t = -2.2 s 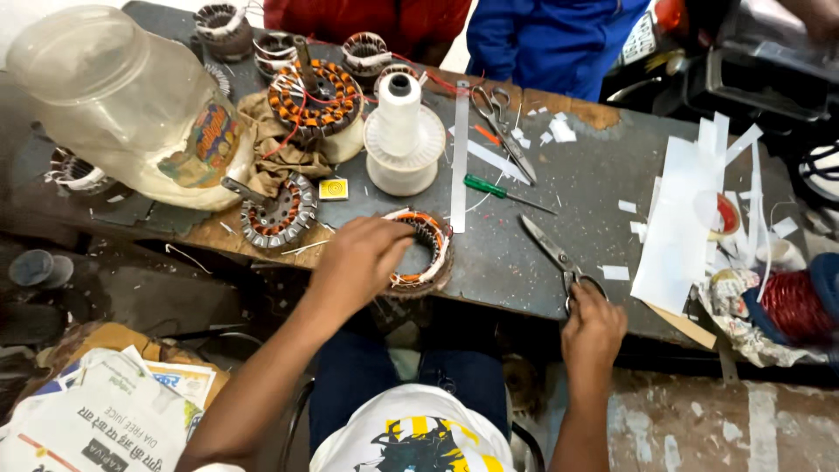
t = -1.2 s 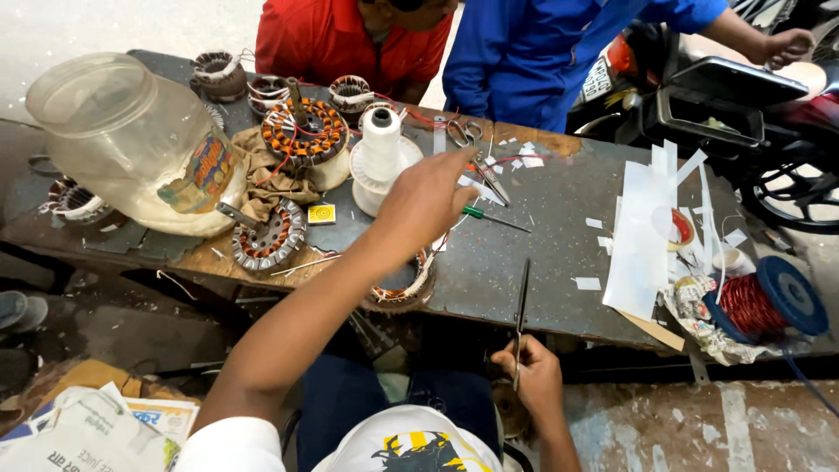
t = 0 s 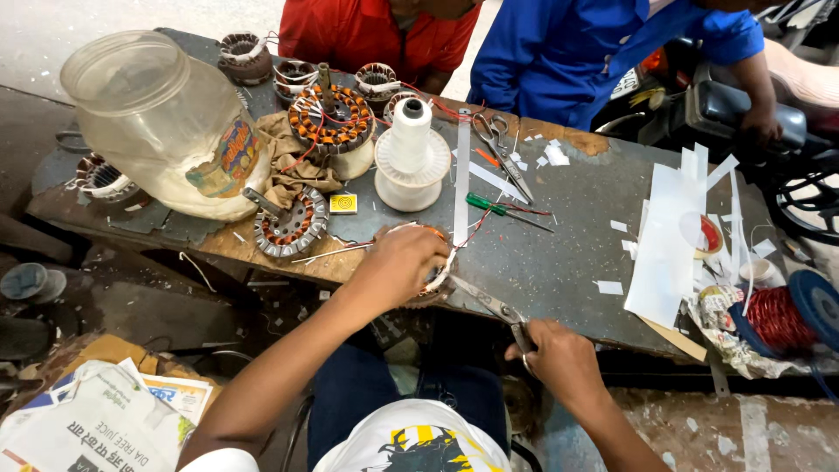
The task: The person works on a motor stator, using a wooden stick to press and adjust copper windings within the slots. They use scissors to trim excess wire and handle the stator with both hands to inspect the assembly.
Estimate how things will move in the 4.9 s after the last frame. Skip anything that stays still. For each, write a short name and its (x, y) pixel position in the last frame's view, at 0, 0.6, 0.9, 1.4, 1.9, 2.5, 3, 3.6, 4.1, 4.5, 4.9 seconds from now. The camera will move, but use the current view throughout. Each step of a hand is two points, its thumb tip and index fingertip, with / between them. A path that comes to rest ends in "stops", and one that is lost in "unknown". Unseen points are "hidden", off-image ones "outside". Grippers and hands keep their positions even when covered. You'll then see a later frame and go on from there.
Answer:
large steel scissors: (505, 312) (497, 327) (504, 319) (508, 314) (509, 314) (504, 312) (520, 309) (541, 329) (587, 334) (638, 261) (627, 257)
left hand: (434, 263)/(442, 250) (446, 275)/(443, 269) (431, 261)/(427, 254) (437, 278)/(442, 266) (435, 261)/(437, 255) (437, 264)/(430, 257) (443, 278)/(441, 270) (473, 213)/(462, 201) (588, 173)/(603, 162) (635, 215)/(643, 207) (620, 214)/(622, 213)
right hand: (524, 353)/(529, 346) (493, 373)/(527, 355) (504, 365)/(539, 344) (510, 361)/(543, 340) (508, 365)/(544, 340) (516, 350)/(541, 337) (516, 360)/(557, 340) (526, 356)/(537, 356) (558, 363)/(566, 366) (593, 301)/(629, 294) (579, 292)/(620, 288)

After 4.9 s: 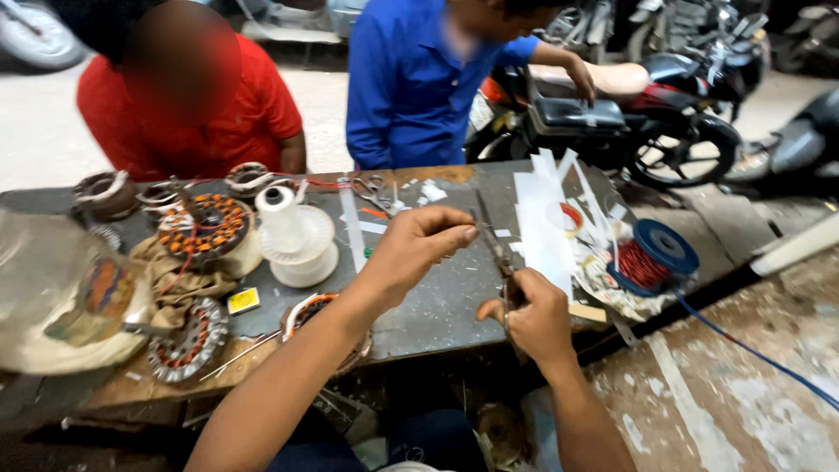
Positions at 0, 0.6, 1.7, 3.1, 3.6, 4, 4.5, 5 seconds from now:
large steel scissors: (501, 262) (525, 269) (573, 286) (500, 336) (481, 343) (475, 355) (468, 304) (419, 291)
left hand: (471, 232)/(476, 229) (453, 236)/(459, 231) (273, 312)/(266, 317) (338, 283)/(324, 280) (345, 280)/(345, 256) (358, 258)/(363, 240) (372, 261)/(369, 248) (375, 274)/(379, 267)
right hand: (474, 307)/(505, 291) (493, 309)/(526, 292) (550, 331)/(557, 331) (482, 366)/(497, 347) (483, 388)/(500, 360) (477, 396)/(492, 364) (457, 352)/(474, 327) (411, 340)/(446, 320)

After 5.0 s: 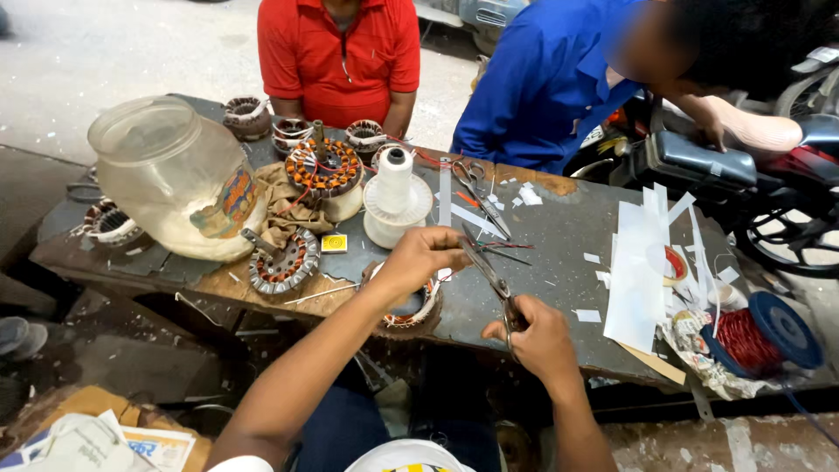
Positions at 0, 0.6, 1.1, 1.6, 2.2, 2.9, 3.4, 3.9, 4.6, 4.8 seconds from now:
copper-wound ring stator with red leads: (406, 302) (406, 302) (406, 302) (405, 294) (403, 302) (405, 300) (394, 299) (368, 297) (391, 309) (391, 309)
large steel scissors: (498, 286) (507, 281) (552, 271) (590, 310) (575, 315) stops
large clear plastic jar: (180, 181) (180, 181) (180, 181) (180, 181) (180, 181) (180, 181) (180, 181) (180, 181) (121, 190) (12, 153)
long white insulation sheet: (636, 275) (636, 275) (636, 275) (636, 275) (636, 275) (603, 255) (561, 256) stops
left hand: (466, 256)/(470, 251) (463, 252)/(465, 244) (443, 225)/(447, 218) (438, 347)/(424, 307) (434, 343)/(421, 309) (434, 343)/(421, 312) (424, 348)/(411, 314) (396, 345)/(377, 323) (191, 152)/(146, 125) (24, 104)/(27, 106)
right hand: (481, 329)/(519, 321) (485, 327)/(525, 309) (526, 309)/(545, 309) (589, 345)/(596, 334) (646, 329)/(690, 314) (599, 344)/(603, 324) (564, 328)/(564, 316) (430, 327)/(429, 319) (462, 320)/(458, 313) (460, 329)/(461, 321)

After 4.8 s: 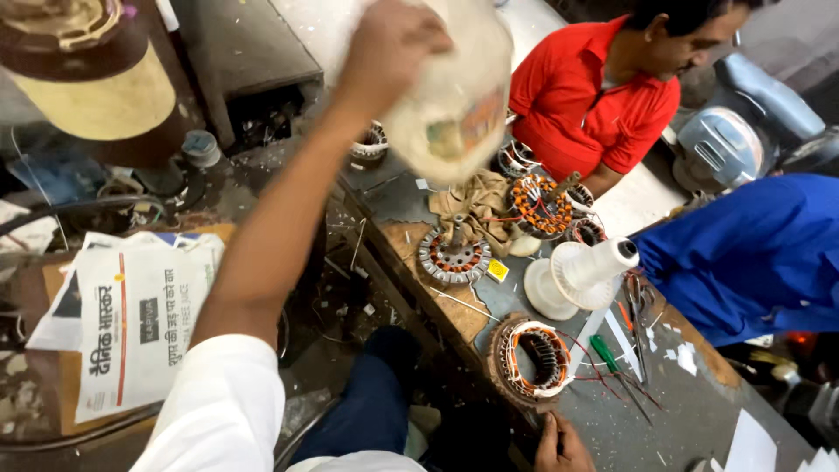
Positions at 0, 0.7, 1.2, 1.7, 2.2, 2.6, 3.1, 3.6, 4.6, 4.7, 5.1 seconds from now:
copper-wound ring stator with red leads: (530, 359) (530, 359) (530, 359) (530, 359) (530, 359) (530, 359) (530, 359) (530, 359) (562, 368) (568, 373) (559, 370)
large clear plastic jar: (446, 89) (166, 247) (132, 300) stops
thin stick tool with dark handle: hidden (418, 121) (418, 121) (418, 121) (418, 121) (418, 121) hidden hidden (530, 414) (536, 415) (535, 408)
left hand: (451, 49)/(445, 48) (175, 250)/(168, 252) (363, 169)/(361, 162) (424, 148)/(418, 151) (424, 158)/(416, 160) (430, 162)/(423, 162) (436, 160)/(439, 158) (490, 326)/(494, 310) (567, 376)/(566, 353) (575, 387)/(577, 355) (553, 396)/(556, 333)
right hand: (549, 417)/(553, 410) (541, 402)/(541, 400) (539, 418)/(540, 411) (536, 422)/(542, 418) (538, 423)/(543, 419) (550, 427)/(557, 423) (558, 427)/(562, 424) (524, 454)/(529, 432) (538, 449)/(548, 430) (545, 443)/(555, 424) (549, 440)/(555, 417)

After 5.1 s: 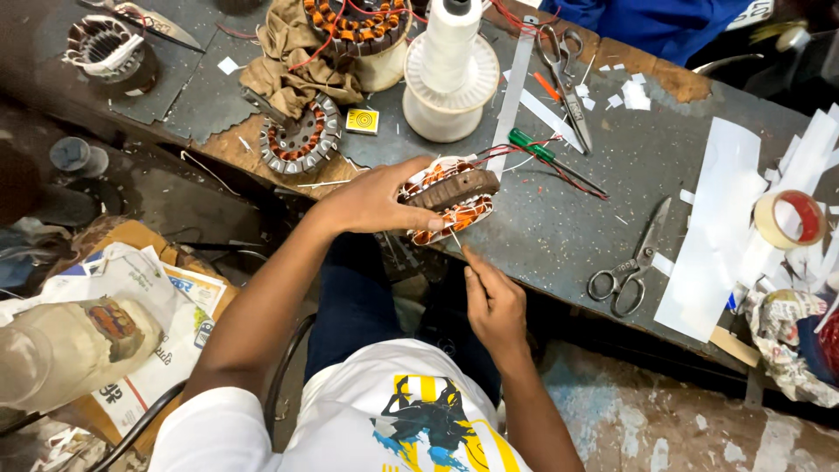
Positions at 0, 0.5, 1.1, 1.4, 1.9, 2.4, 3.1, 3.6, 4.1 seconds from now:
thin stick tool with dark handle: (459, 244) (458, 245) (453, 246) (457, 248) (451, 249) (451, 254) (445, 248) (439, 235) (444, 252)
left hand: (439, 230)/(434, 160) (440, 224)/(438, 159) (413, 219)/(425, 164) (420, 230)/(429, 170) (417, 226)/(430, 166) (424, 235)/(434, 164) (419, 238)/(425, 176) (413, 229)/(420, 166) (416, 245)/(428, 171)
right hand: (469, 269)/(467, 245) (467, 262)/(462, 240) (462, 272)/(461, 247) (468, 269)/(462, 247) (465, 263)/(459, 241) (457, 261)/(454, 243) (457, 264)/(452, 244) (452, 264)/(447, 236) (453, 273)/(448, 253)

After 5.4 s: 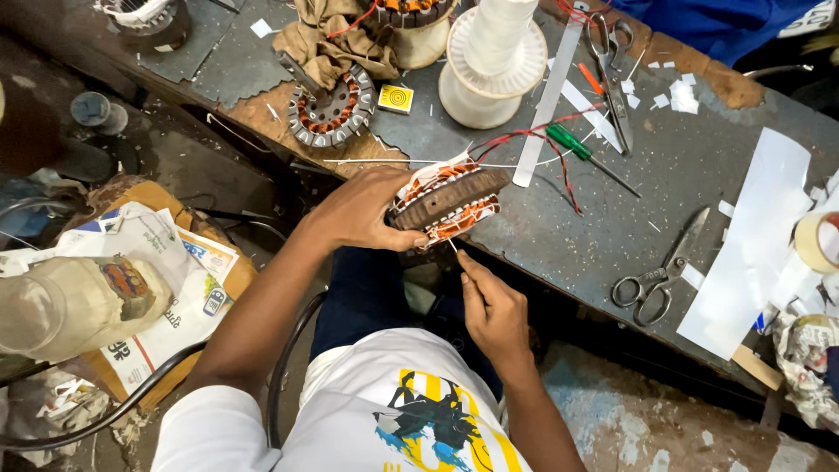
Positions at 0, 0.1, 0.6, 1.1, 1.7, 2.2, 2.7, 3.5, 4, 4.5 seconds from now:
copper-wound ring stator with red leads: (447, 201) (447, 201) (450, 202) (449, 200) (451, 201) (459, 187) (481, 185) (486, 186) (504, 178) (507, 178)
thin stick tool with dark handle: (455, 248) (455, 246) (453, 247) (451, 248) (457, 244) (462, 241) (488, 227) (492, 228) (505, 227) hidden
left hand: (419, 246)/(435, 183) (418, 245)/(433, 182) (421, 248)/(429, 188) (420, 245)/(440, 176) (420, 246)/(437, 183) (454, 208)/(452, 139) (482, 205)/(492, 137) (478, 228)/(480, 137) (508, 205)/(510, 140) (510, 199)/(522, 141)
right hand: (467, 276)/(465, 255) (468, 277)/(466, 255) (457, 268)/(453, 241) (465, 282)/(463, 259) (454, 272)/(449, 243) (474, 273)/(472, 246) (499, 261)/(496, 236) (501, 260)/(496, 233) (507, 261)/(505, 235) (500, 245)/(499, 235)

